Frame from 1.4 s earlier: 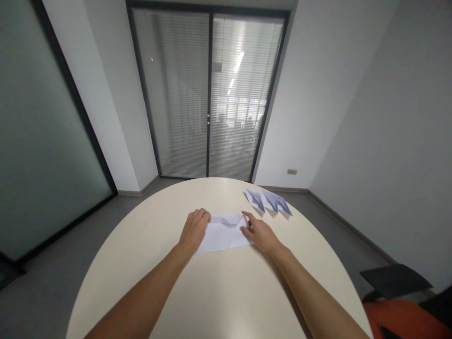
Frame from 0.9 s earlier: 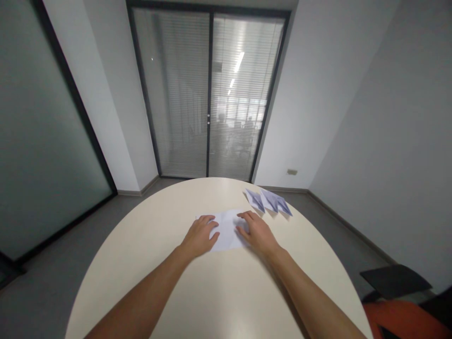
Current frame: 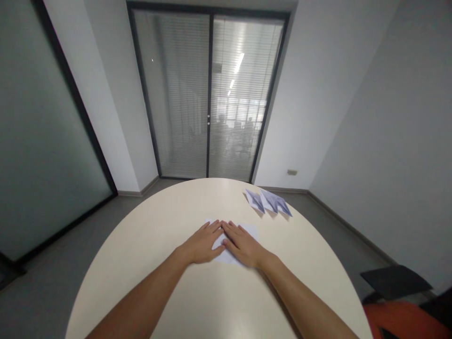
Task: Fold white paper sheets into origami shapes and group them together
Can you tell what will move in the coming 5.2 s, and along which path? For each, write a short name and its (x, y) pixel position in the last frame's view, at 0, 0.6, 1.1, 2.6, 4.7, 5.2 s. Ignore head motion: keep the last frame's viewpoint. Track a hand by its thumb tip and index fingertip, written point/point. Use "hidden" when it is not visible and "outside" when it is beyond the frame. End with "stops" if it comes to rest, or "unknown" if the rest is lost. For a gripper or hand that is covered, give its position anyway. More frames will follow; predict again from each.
white paper sheet: (223, 242) (228, 243) (221, 239) (220, 224) (227, 227) (227, 231)
left hand: (225, 247)/(229, 227) (223, 245)/(224, 227) (216, 233)/(215, 221) (217, 237)/(213, 222) (203, 214)/(204, 208) (214, 232)/(221, 228)
right hand: (226, 241)/(223, 224) (235, 232)/(238, 218) (225, 250)/(223, 228) (234, 240)/(231, 225) unknown

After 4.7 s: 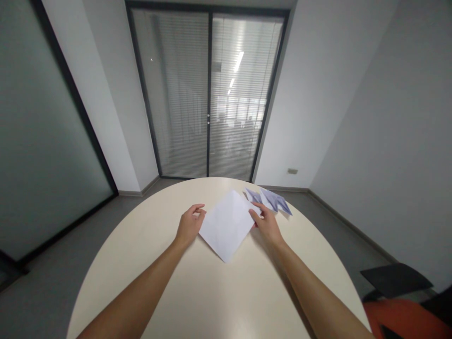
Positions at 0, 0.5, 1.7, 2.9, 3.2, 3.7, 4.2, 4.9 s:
white paper sheet: (229, 224) (228, 228) (222, 223) (224, 222) (226, 221) (225, 225) (227, 228) (222, 231)
left hand: (205, 212)/(205, 206) (216, 229)/(222, 225) (217, 231)/(219, 228) (219, 231)/(223, 230) (222, 233)/(224, 232) (225, 242)/(228, 236) (227, 247)/(233, 238) (219, 229)/(224, 226)

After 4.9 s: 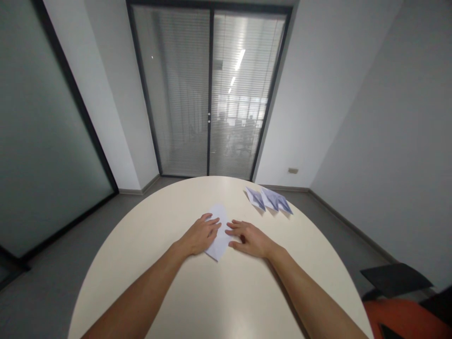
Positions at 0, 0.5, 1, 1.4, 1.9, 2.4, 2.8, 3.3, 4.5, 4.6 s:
white paper sheet: (220, 232) (221, 230) (224, 222) (226, 222) (225, 223) (225, 226) (225, 226) (228, 243) (228, 232) (227, 231)
left hand: (218, 229)/(222, 226) (216, 224)/(219, 224) (218, 233)/(220, 229) (216, 229)/(217, 226) (212, 231)/(223, 229) (221, 235)/(225, 229) (222, 236)/(224, 229) (221, 233)/(226, 233) (226, 245)/(228, 235) (224, 246)/(229, 236)
right hand: (231, 246)/(225, 233) (232, 242)/(228, 231) (237, 233)/(234, 230) (237, 230)/(236, 232) (234, 240)/(227, 235) (228, 240)/(226, 223) (230, 241)/(230, 233) (233, 248)/(224, 240) (233, 244)/(229, 231) (233, 238)/(229, 230)

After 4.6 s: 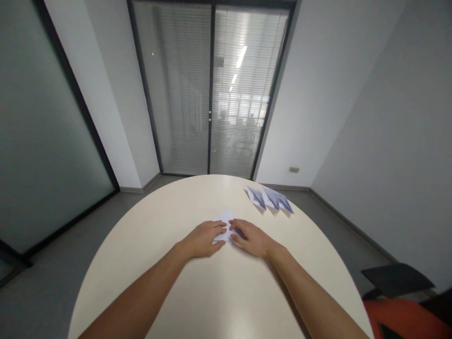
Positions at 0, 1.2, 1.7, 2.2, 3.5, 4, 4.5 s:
left hand: (225, 243)/(229, 233) (224, 240)/(227, 230) (222, 233)/(225, 232) (217, 227)/(217, 231) (221, 231)/(228, 227) (225, 235)/(228, 229) (219, 228)/(221, 224)
right hand: (233, 236)/(229, 227) (233, 241)/(229, 226) (237, 237)/(238, 239) (241, 226)/(241, 231) (226, 241)/(221, 225) (236, 231)/(239, 218) (232, 238)/(227, 224)

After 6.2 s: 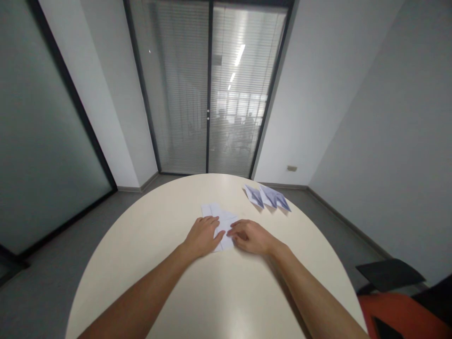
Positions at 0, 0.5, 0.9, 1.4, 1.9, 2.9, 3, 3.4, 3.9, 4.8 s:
white paper sheet: (223, 226) (223, 228) (223, 225) (225, 223) (225, 222) (225, 220) (226, 219) (227, 217) (224, 229) (228, 233)
left hand: (223, 231)/(222, 225) (217, 233)/(224, 229) (227, 243)/(226, 231) (225, 239)/(228, 232) (225, 239)/(228, 230) (214, 227)/(215, 226) (212, 222)/(214, 222) (209, 210)/(209, 207) (208, 224)/(207, 220) (218, 236)/(227, 237)
right hand: (238, 238)/(226, 236) (241, 236)/(230, 230) (238, 239)/(229, 236) (237, 239)/(230, 234) (237, 238)/(230, 234) (239, 224)/(237, 225) (239, 221)/(238, 221) (243, 213)/(246, 202) (244, 223)/(240, 213) (235, 226)/(231, 222)

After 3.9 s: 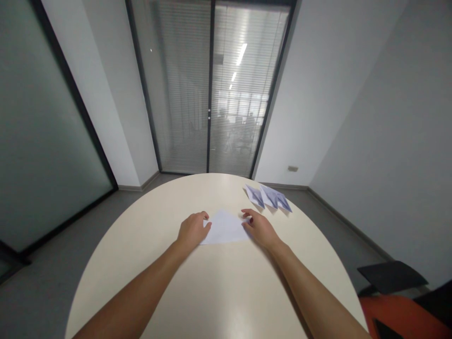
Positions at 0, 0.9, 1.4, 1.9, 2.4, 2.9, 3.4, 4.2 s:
white paper sheet: (225, 229) (229, 232) (222, 221) (221, 220) (221, 219) stops
left hand: (209, 223)/(208, 220) (219, 235)/(228, 236) (220, 231)/(223, 226) (221, 232)/(227, 230) (221, 232)/(227, 231) (221, 233)/(228, 232) (218, 234)/(228, 234) (218, 231)/(220, 226)
right hand: (245, 223)/(242, 212) (236, 225)/(232, 222) (232, 238)/(228, 230) (234, 235)/(229, 232) (238, 232)/(232, 232) (234, 228)/(232, 229) (235, 231)/(228, 232) (233, 243)/(223, 241)

